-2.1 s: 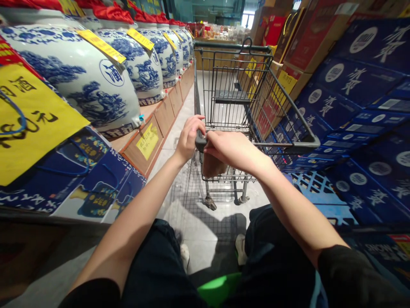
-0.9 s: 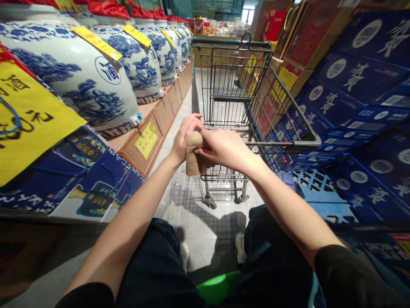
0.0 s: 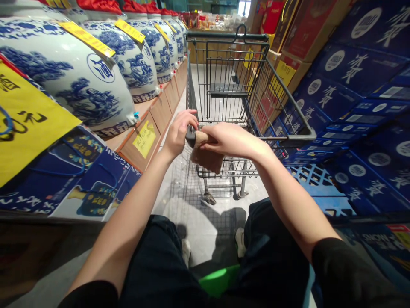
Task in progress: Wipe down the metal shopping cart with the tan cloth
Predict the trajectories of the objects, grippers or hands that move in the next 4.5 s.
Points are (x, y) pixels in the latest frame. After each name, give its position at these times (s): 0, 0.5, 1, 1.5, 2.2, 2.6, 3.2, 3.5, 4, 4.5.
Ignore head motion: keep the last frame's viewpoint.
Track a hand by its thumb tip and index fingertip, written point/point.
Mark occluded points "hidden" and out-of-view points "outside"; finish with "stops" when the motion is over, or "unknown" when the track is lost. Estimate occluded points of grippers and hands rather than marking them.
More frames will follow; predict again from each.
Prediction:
metal shopping cart: (234, 108) (236, 107) (233, 102) (234, 97) (241, 94) stops
tan cloth: (206, 154) (200, 151) (201, 137) (208, 129) (227, 131) (218, 135) (213, 128) (221, 130) (228, 130) (218, 126)
left hand: (186, 122)/(196, 133) (183, 118)/(193, 130) (190, 111)/(194, 121) (193, 103)/(196, 113) (201, 108)/(207, 107) (199, 109)/(206, 101) (196, 106)/(206, 99) (197, 107)/(208, 100) (199, 109)/(210, 103) (201, 109)/(211, 105)
right hand: (205, 146)/(207, 144) (197, 143)/(199, 136) (195, 129)/(200, 124) (198, 121)/(204, 117) (213, 123)/(219, 121) (207, 122)/(210, 117) (208, 114)/(216, 118) (213, 125)/(219, 123) (217, 125)/(222, 123) (212, 118)/(215, 117)

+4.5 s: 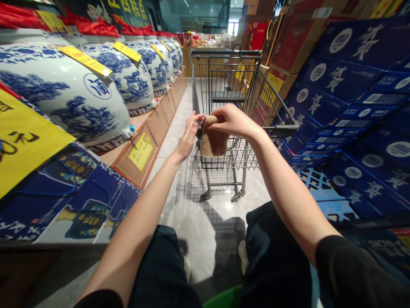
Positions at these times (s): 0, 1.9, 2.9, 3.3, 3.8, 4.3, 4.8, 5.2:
tan cloth: (213, 138) (208, 128) (206, 124) (210, 124) (213, 129) (220, 130) (235, 132) (237, 132)
left hand: (195, 122)/(205, 117) (206, 122)/(202, 120) (205, 138)/(201, 110) (204, 139)/(204, 116) (208, 139)/(206, 118) (203, 140)/(206, 119) (201, 141)/(206, 121) (200, 140)/(205, 124)
right hand: (207, 131)/(209, 129) (203, 123)/(208, 123) (201, 128)/(212, 126) (213, 132)/(208, 127) (218, 135)/(212, 137) (219, 136)/(215, 132) (227, 139)/(229, 137) (226, 138)/(231, 136)

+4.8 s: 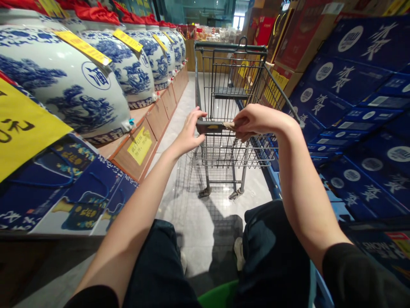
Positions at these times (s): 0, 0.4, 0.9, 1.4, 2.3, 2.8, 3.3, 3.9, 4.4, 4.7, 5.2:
tan cloth: (237, 129) (239, 129) (241, 130) (255, 130) (247, 129) (244, 129) (249, 129) (225, 128) (223, 127) (245, 131) (255, 131)
left hand: (201, 137)/(207, 117) (201, 137)/(207, 120) (207, 125)/(205, 124) (213, 125)/(213, 124) (212, 126)/(212, 125) (213, 129)/(215, 124) (215, 129)/(216, 125) (216, 131)/(218, 126) (217, 130)/(217, 126) (219, 132)/(220, 126) (214, 131)/(216, 126)
right hand: (228, 136)/(231, 134) (228, 135)/(232, 133) (231, 133)/(235, 134) (243, 129)/(245, 131) (237, 130)/(238, 133) (233, 130)/(236, 132) (240, 129)/(241, 134) (221, 128)/(223, 131) (231, 128)/(227, 133) (241, 130)/(240, 136) (256, 124)/(253, 131)

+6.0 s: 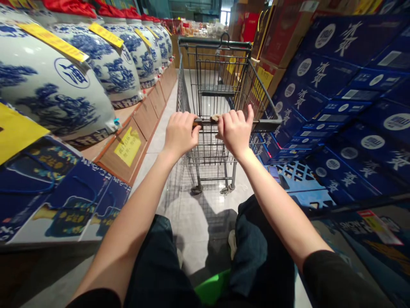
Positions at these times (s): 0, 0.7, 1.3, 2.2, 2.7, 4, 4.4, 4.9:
tan cloth: (218, 123) (232, 124) (220, 126) (241, 124) (258, 115) (250, 127) (245, 127) (234, 128)
left hand: (197, 128)/(198, 122) (201, 129)/(202, 123) (202, 129)/(203, 123) (200, 129)/(199, 124) (199, 130)/(199, 123) (194, 128)/(194, 122) (191, 128)/(190, 122) (190, 128)/(190, 123)
right hand: (224, 117)/(224, 122) (235, 109)/(230, 120) (220, 110)/(220, 122) (245, 111)/(240, 122) (278, 100)/(260, 114) (259, 114)/(257, 126) (252, 119)/(249, 124) (240, 123)/(235, 123)

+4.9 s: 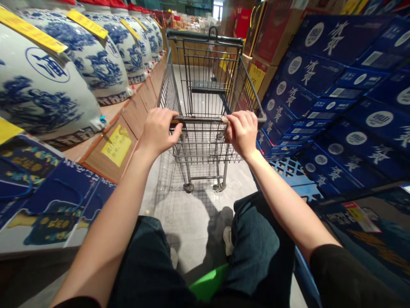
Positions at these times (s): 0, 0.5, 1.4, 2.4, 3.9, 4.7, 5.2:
tan cloth: (227, 127) (244, 126) (237, 128) hidden hidden (161, 116) (165, 122)
left hand: (181, 126)/(181, 121) (179, 124)/(178, 120) (168, 124)/(164, 121) (164, 125)/(160, 121) (197, 127)/(196, 122) (176, 131)/(176, 123) (170, 140)/(177, 139)
right hand: (232, 121)/(228, 121) (252, 110)/(246, 120) (239, 110)/(236, 122) (218, 131)/(213, 122) (230, 114)/(229, 130) (236, 115)/(236, 130) (237, 114)/(238, 130)

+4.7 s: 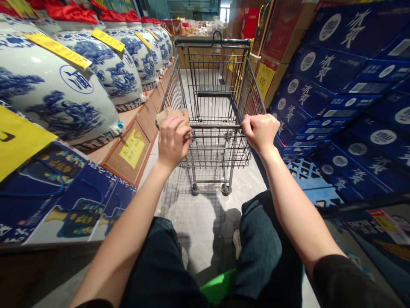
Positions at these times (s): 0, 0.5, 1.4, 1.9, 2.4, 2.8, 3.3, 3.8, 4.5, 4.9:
tan cloth: (172, 120) (175, 126) (156, 120) (155, 122) (196, 127) (161, 116) (159, 116) (179, 126) (174, 113) (212, 122)
left hand: (185, 134)/(186, 126) (180, 143)/(187, 141) (169, 140)/(173, 134) (168, 137)/(173, 131) (193, 127)/(195, 118) (166, 119)/(167, 111) (166, 117)/(164, 110) (178, 129)/(182, 120) (183, 121)/(185, 110) (208, 125)/(217, 113)
right hand: (244, 117)/(245, 131) (246, 116)/(246, 131) (244, 116)/(246, 131) (244, 116)/(245, 131) (245, 116)/(246, 132) (242, 117)/(244, 133) (239, 118)/(240, 133) (237, 119)/(234, 131) (229, 120)/(227, 131) (232, 117)/(228, 129)

